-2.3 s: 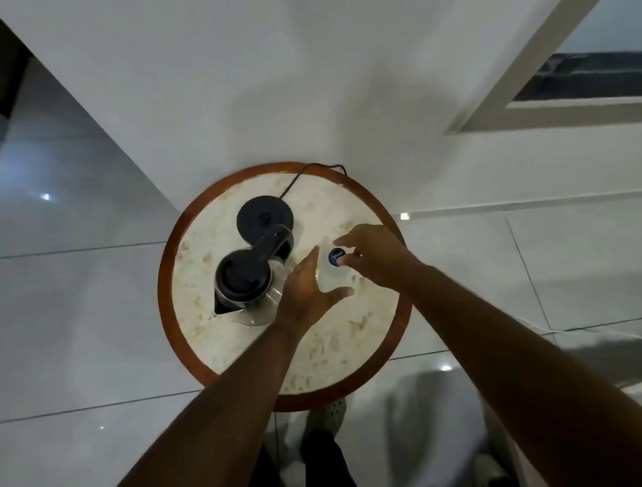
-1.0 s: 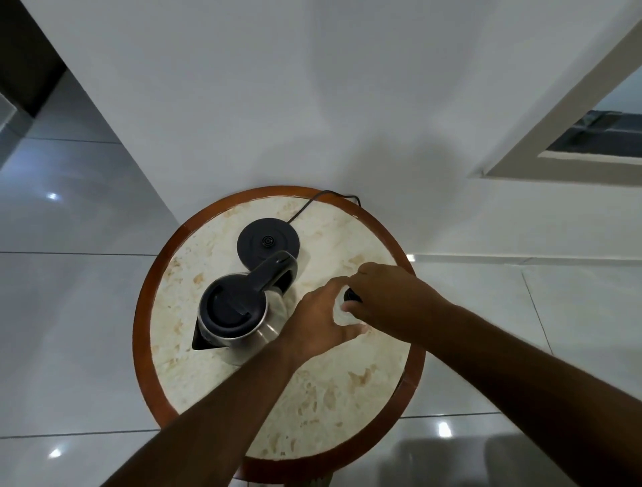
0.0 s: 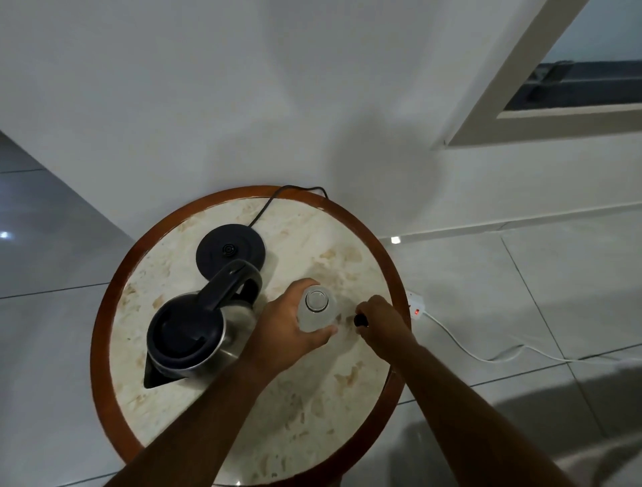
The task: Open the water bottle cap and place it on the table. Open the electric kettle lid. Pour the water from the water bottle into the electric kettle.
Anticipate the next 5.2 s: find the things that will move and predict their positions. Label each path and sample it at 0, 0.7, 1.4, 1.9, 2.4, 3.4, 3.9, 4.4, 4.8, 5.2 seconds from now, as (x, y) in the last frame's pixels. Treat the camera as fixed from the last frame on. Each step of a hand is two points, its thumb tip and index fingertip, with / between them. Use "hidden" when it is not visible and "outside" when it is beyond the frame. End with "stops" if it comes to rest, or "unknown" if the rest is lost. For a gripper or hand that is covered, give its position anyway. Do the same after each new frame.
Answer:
clear water bottle: (317, 310) (309, 313) (309, 313) (309, 313) (309, 313) (309, 313) (309, 313) (314, 309) (311, 309) (274, 327)
steel electric kettle with black lid: (196, 331) (196, 331) (195, 341) (196, 340) (197, 338) (204, 346) (207, 341) (216, 338) stops
left hand: (338, 328)/(321, 286) (335, 345)/(296, 273) (207, 383)/(170, 312) (199, 370)/(150, 310) (204, 369)/(171, 307) (206, 373)/(175, 312) (202, 379)/(177, 306) (203, 380)/(182, 305) (205, 375)/(186, 304) (205, 371)/(182, 303)
right hand: (359, 324)/(358, 318) (359, 311)/(370, 291) (170, 328)/(193, 306) (174, 328)/(186, 301) (193, 306)/(171, 292) (187, 290)/(164, 276) (314, 259)/(349, 210) (279, 325)/(314, 288) (281, 322)/(306, 288) (245, 358)/(257, 306)

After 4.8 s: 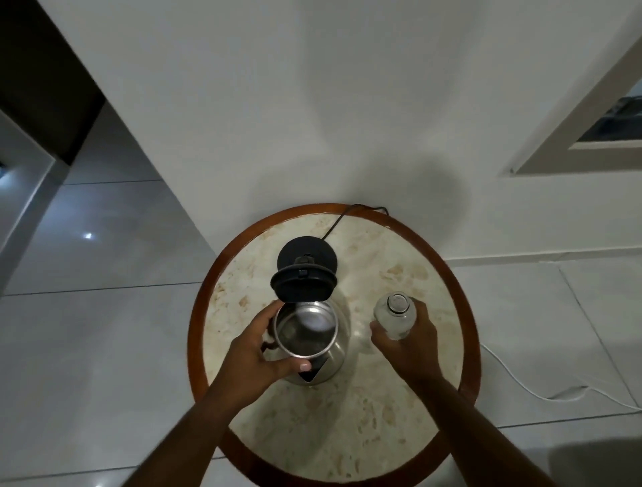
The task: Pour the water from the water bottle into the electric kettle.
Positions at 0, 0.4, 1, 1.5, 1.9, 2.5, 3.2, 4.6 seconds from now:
clear water bottle: (394, 317) (368, 329) (358, 331) (357, 329) (367, 321) (361, 324) (364, 327) (426, 300)
left hand: (312, 365)/(291, 301) (308, 362)/(288, 300) (303, 361)/(285, 300) (303, 360)/(285, 301) (303, 361)/(286, 301) (302, 360)/(285, 300) (302, 362)/(285, 301) (298, 366)/(282, 303)
right hand: (368, 327)/(394, 297) (346, 354)/(359, 307) (359, 358)/(350, 296) (356, 357)/(347, 297) (369, 354)/(361, 295) (365, 357)/(355, 299) (361, 360)/(355, 301) (400, 307)/(432, 278)

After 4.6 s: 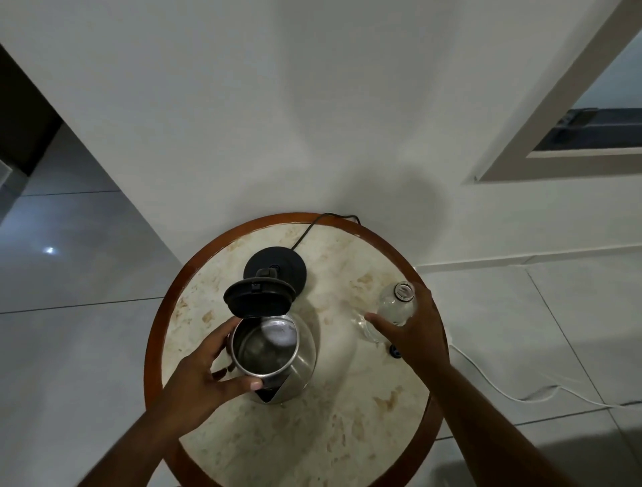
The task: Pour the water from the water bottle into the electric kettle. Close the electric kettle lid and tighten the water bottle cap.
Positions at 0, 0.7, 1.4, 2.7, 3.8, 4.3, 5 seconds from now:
dark bottle cap: (394, 351) (394, 351) (394, 351) (394, 351) (411, 294) (406, 285) (407, 290)
left hand: (258, 384)/(243, 317) (262, 378)/(243, 316) (257, 379)/(237, 317) (398, 346)/(363, 290) (411, 324)/(392, 285) (408, 317)/(392, 279) (411, 321)/(399, 284)
right hand: (366, 318)/(397, 286) (253, 283)/(255, 265) (265, 362)/(261, 340) (405, 372)/(416, 354) (408, 299)/(394, 280) (396, 288)/(416, 287) (386, 290)/(405, 284)

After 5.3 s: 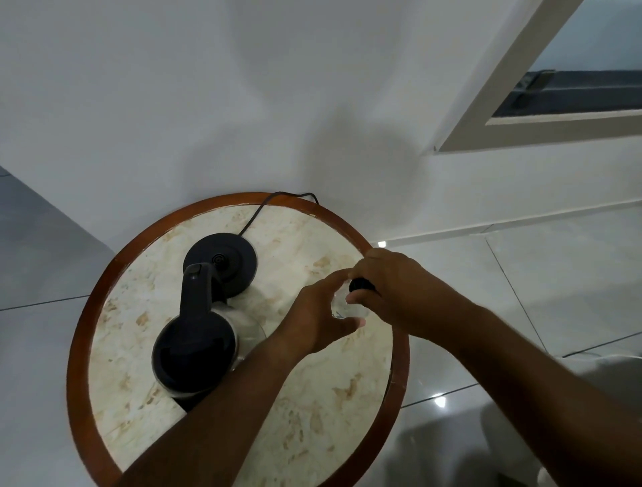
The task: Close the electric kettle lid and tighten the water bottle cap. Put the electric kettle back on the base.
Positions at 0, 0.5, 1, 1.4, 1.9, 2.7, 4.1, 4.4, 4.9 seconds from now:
steel electric kettle with black lid: (204, 351) (204, 351) (214, 349) (176, 354) (164, 355) (194, 227) (206, 234) (200, 234) (199, 236)
left hand: (367, 315)/(353, 274) (315, 336)/(288, 277) (248, 365)/(182, 315) (185, 398)/(160, 304) (156, 410)/(134, 309) (177, 233)/(180, 171) (188, 251)/(183, 192) (185, 251)/(179, 191) (182, 254)/(178, 196)
right hand: (344, 291)/(348, 282) (325, 297)/(338, 251) (235, 272)/(232, 234) (214, 276)/(218, 243) (207, 300)/(201, 288) (231, 189)/(237, 175) (264, 216)/(256, 203) (239, 209)/(237, 203) (258, 203)/(255, 207)

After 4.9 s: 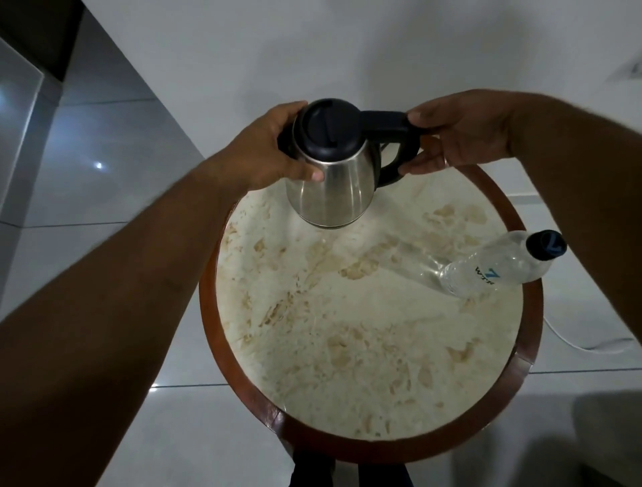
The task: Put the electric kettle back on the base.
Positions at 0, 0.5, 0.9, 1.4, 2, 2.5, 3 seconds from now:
left hand: (321, 181)/(317, 114) (321, 182)/(317, 115) (318, 179)/(292, 104) (257, 200)/(280, 145) (265, 208)/(283, 139) (275, 218)/(282, 141) (273, 220)/(281, 140)
right hand: (408, 127)/(395, 134) (405, 126)/(397, 134) (404, 121)/(400, 124) (389, 165)/(398, 110) (406, 179)/(403, 110) (407, 184)/(404, 111) (401, 191)/(402, 113)

